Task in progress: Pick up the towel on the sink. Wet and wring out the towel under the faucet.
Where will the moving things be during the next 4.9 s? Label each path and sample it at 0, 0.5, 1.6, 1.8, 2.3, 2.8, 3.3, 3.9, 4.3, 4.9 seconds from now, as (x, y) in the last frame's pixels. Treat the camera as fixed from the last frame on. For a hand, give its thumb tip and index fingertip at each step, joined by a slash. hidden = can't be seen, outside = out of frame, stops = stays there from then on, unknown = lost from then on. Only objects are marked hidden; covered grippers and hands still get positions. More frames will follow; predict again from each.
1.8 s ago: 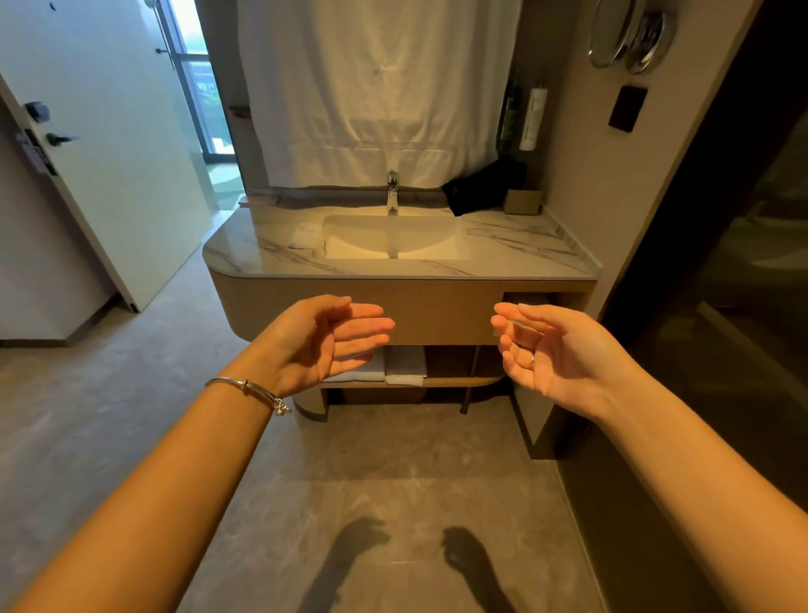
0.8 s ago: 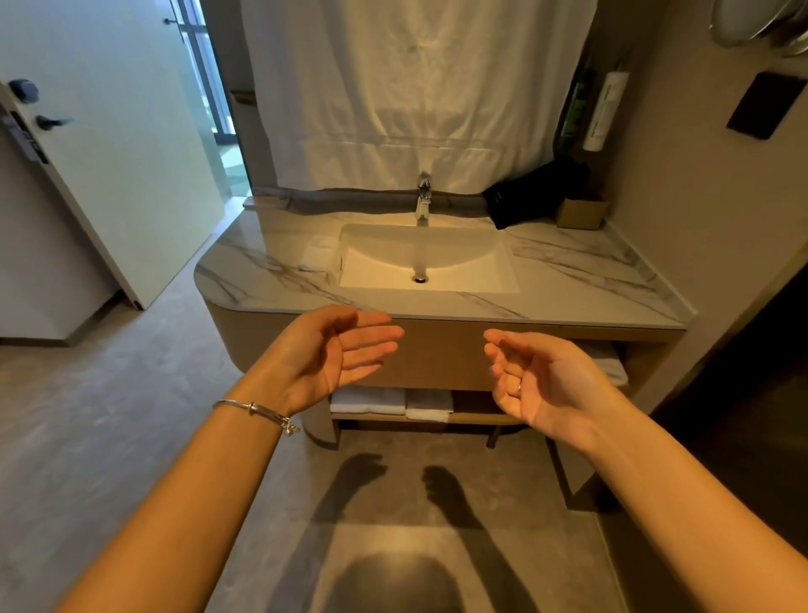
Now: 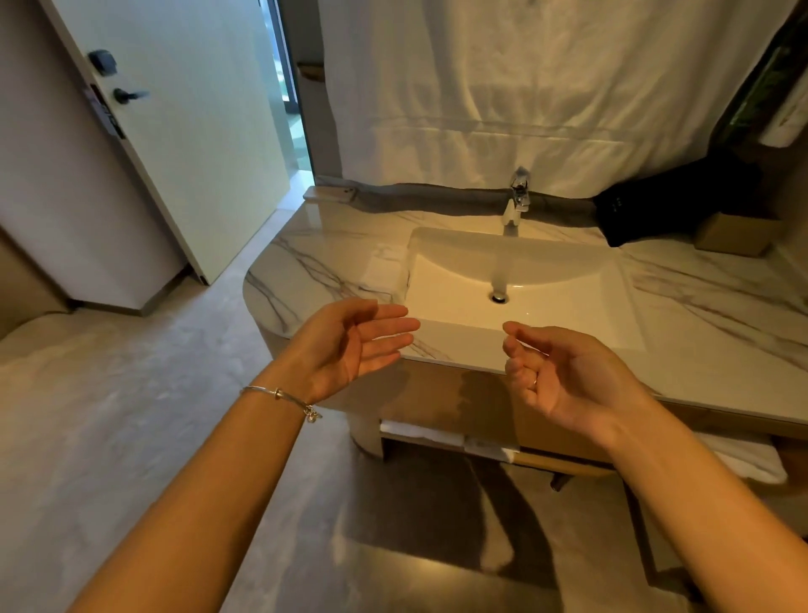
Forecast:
small white washcloth: (384, 269) (384, 269) (384, 266) (384, 272) (383, 259) (385, 253) (420, 231) (466, 202) (537, 234) (550, 216)
left hand: (375, 306)/(406, 315) (367, 256)/(388, 257) (370, 247)/(375, 242) (375, 254)/(377, 249) (375, 244)/(378, 242) (372, 239)/(378, 233) (401, 232)/(402, 232) (448, 185)/(451, 184) (520, 209)/(514, 215) (542, 194)/(541, 199)
right hand: (517, 337)/(495, 330) (473, 258)/(460, 262) (433, 195)/(426, 196) (430, 215)/(425, 211) (378, 259)/(382, 258) (379, 255)/(381, 259) (427, 202)/(423, 199) (498, 178)/(489, 179) (568, 202)/(563, 201) (558, 192)/(563, 182)

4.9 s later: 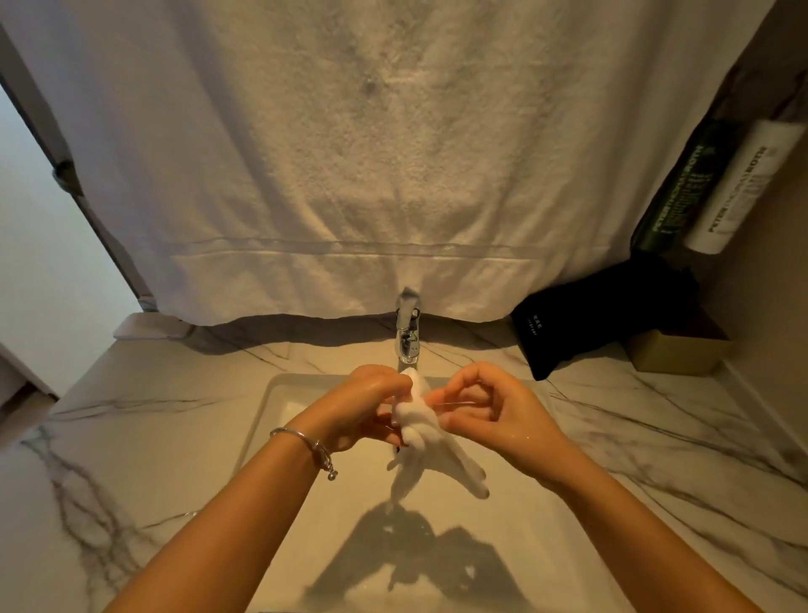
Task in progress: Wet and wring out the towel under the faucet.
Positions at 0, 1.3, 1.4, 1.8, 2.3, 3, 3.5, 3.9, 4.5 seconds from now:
small white washcloth: (429, 442) (422, 422) (421, 421) (419, 421) (446, 380) (418, 380) (424, 393) (454, 385) (427, 389)
left hand: (416, 391)/(417, 398) (407, 432)/(412, 408) (414, 442)/(416, 417) (415, 446)/(415, 432) (413, 364)/(420, 345) (409, 397)/(412, 373) (423, 424)/(425, 404) (415, 384)/(418, 353) (411, 407)/(421, 391)
right hand: (433, 416)/(442, 388) (431, 457)/(427, 421) (432, 441)/(428, 408) (431, 424)/(426, 396) (433, 341)/(415, 379) (428, 392)/(426, 368) (434, 392)/(430, 363) (443, 343)/(426, 375) (440, 400)/(435, 375)

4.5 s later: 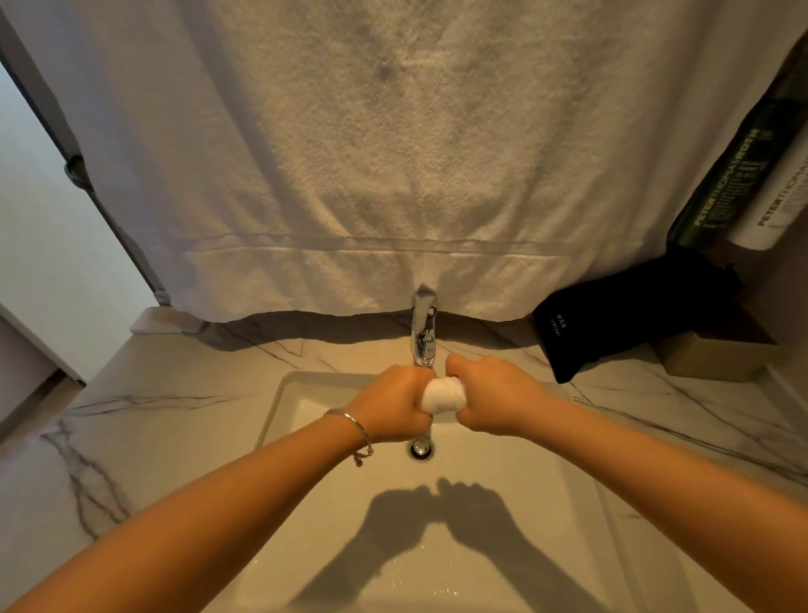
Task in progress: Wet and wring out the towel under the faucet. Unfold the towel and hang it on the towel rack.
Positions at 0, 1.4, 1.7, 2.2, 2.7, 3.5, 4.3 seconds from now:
small white washcloth: (443, 396) (444, 393) (446, 386) (439, 363) (414, 392) (406, 413) (436, 379)
left hand: (426, 414)/(436, 397) (447, 432)/(447, 418) (437, 380)/(436, 378) (429, 358)/(424, 330) (422, 330)/(421, 341) (377, 356)/(365, 340) (436, 370)/(450, 351)
right hand: (457, 408)/(451, 381) (448, 400)/(447, 379) (453, 424)/(469, 385) (463, 391)/(446, 395) (450, 379)/(454, 389) (465, 343)/(457, 350) (491, 324)/(476, 309)

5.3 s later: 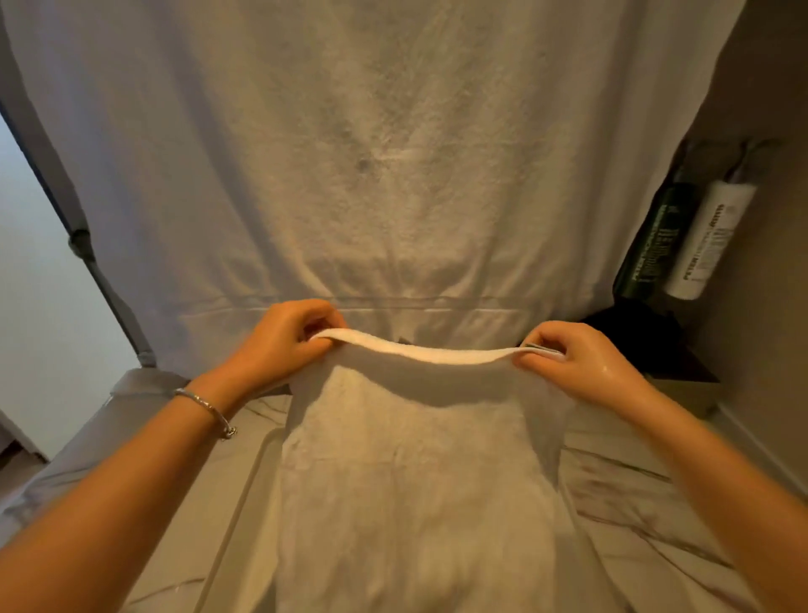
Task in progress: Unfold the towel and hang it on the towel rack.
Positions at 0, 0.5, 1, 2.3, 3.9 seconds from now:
small white washcloth: (420, 474) (591, 431) hidden hidden hidden
left hand: (335, 338)/(347, 339) (491, 329)/(479, 344) outside unknown
right hand: (510, 353)/(519, 361) (743, 413)/(751, 425) unknown

